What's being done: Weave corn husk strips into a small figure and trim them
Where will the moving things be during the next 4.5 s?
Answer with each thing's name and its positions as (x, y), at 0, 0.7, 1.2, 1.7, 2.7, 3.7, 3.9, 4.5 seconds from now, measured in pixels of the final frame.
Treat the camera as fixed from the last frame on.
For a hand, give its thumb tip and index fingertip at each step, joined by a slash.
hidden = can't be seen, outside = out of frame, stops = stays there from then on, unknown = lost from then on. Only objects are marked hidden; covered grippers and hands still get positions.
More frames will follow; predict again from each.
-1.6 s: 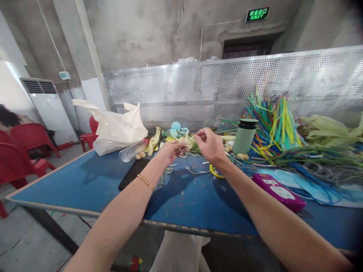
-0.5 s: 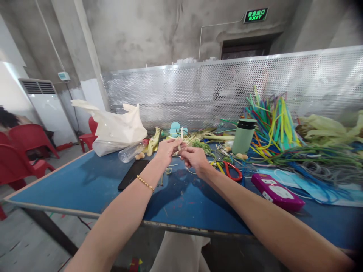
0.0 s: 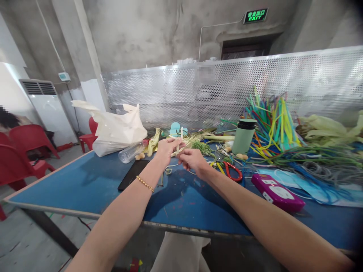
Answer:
woven corn husk strip figure: (181, 150) (188, 144) (188, 148) (186, 144) (187, 143) (189, 143) (189, 143) (190, 149)
left hand: (185, 139)/(182, 140) (195, 147)/(191, 149) (200, 153)/(194, 157) (192, 144)/(189, 146) (191, 144)/(185, 147) (195, 147)/(192, 149) (195, 147)/(192, 150) (195, 143)/(192, 151)
right hand: (178, 157)/(177, 159) (192, 142)/(193, 147) (190, 145)/(190, 148) (186, 143)/(189, 146) (193, 146)/(188, 147) (191, 140)/(194, 147) (192, 140)/(195, 146) (189, 144)/(191, 146)

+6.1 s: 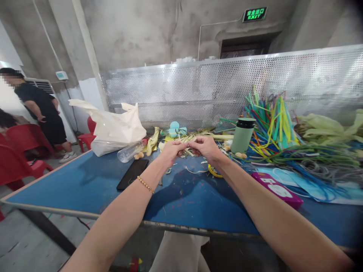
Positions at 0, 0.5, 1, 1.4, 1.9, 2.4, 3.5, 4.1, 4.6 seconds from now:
left hand: (192, 144)/(186, 149) (192, 145)/(186, 149) (191, 142)/(188, 144) (188, 141)/(183, 141) (189, 146)/(188, 139) (192, 141)/(185, 148) stops
right hand: (186, 141)/(191, 146) (186, 142)/(190, 146) (182, 145)/(181, 145) (184, 143)/(185, 142) (186, 140)/(188, 140) (185, 141)/(187, 140) (187, 144)/(187, 146) (184, 142)/(189, 145) (187, 141)/(191, 145)

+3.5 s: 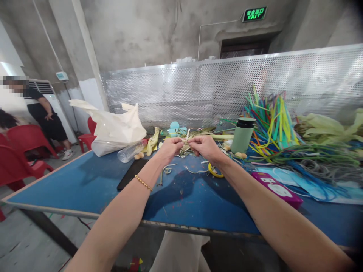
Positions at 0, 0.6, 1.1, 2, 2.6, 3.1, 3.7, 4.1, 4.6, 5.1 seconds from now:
woven corn husk strip figure: (186, 141) (186, 141) (186, 140) (187, 142) (189, 141) (188, 141) (190, 145) stops
left hand: (189, 144)/(184, 146) (192, 143)/(185, 148) (191, 142)/(184, 148) (192, 144)/(185, 149) (193, 142)/(185, 149) (192, 144)/(186, 149) (197, 149)/(192, 154) (194, 144)/(191, 148) (196, 152)/(192, 155) (194, 140)/(192, 146)

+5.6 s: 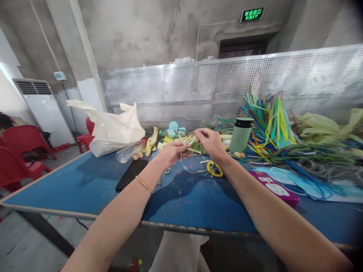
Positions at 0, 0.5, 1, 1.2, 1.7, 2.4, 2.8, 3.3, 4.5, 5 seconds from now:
left hand: (190, 146)/(190, 147) (187, 143)/(188, 143) (191, 146)/(186, 148) (191, 145)/(186, 148) (191, 145)/(185, 148) (190, 144)/(189, 144) (186, 141)/(183, 141) (189, 143)/(185, 142) (187, 140)/(185, 143) (186, 140)/(183, 142)
right hand: (194, 132)/(194, 135) (187, 144)/(188, 145) (187, 145)/(187, 147) (188, 144)/(188, 146) (188, 144)/(188, 146) (191, 141)/(190, 143) (194, 136)/(195, 136) (181, 143)/(186, 147) (183, 141)/(185, 143) (184, 138)/(187, 144)

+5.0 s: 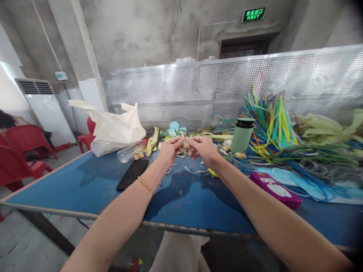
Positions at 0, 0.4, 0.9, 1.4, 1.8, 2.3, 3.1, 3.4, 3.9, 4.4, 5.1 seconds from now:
left hand: (187, 140)/(185, 142) (191, 144)/(190, 144) (190, 143)/(188, 144) (190, 143)/(187, 144) (189, 143)/(187, 143) (189, 143)/(187, 142) (192, 142)/(189, 145) (191, 144)/(188, 146) stops

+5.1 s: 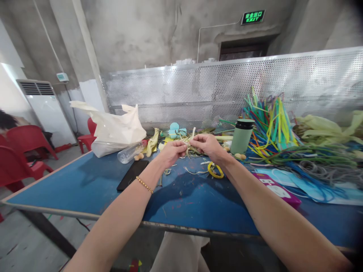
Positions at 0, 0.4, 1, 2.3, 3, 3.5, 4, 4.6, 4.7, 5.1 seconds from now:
left hand: (191, 147)/(188, 149) (192, 149)/(189, 152) (195, 150)/(190, 153) (197, 155)/(193, 157) (193, 154)/(190, 155) (189, 148)/(186, 151) (190, 149)/(187, 152) (189, 145)/(186, 148) (188, 143)/(187, 147) (187, 145)/(184, 146)
right hand: (188, 142)/(193, 145) (187, 141)/(189, 144) (188, 144)/(188, 147) (186, 145)/(189, 147) (187, 143)/(190, 146) (185, 147)/(191, 152) (186, 148)/(190, 154) (186, 146)/(188, 151) (187, 145)/(190, 150) (188, 140)/(191, 144)

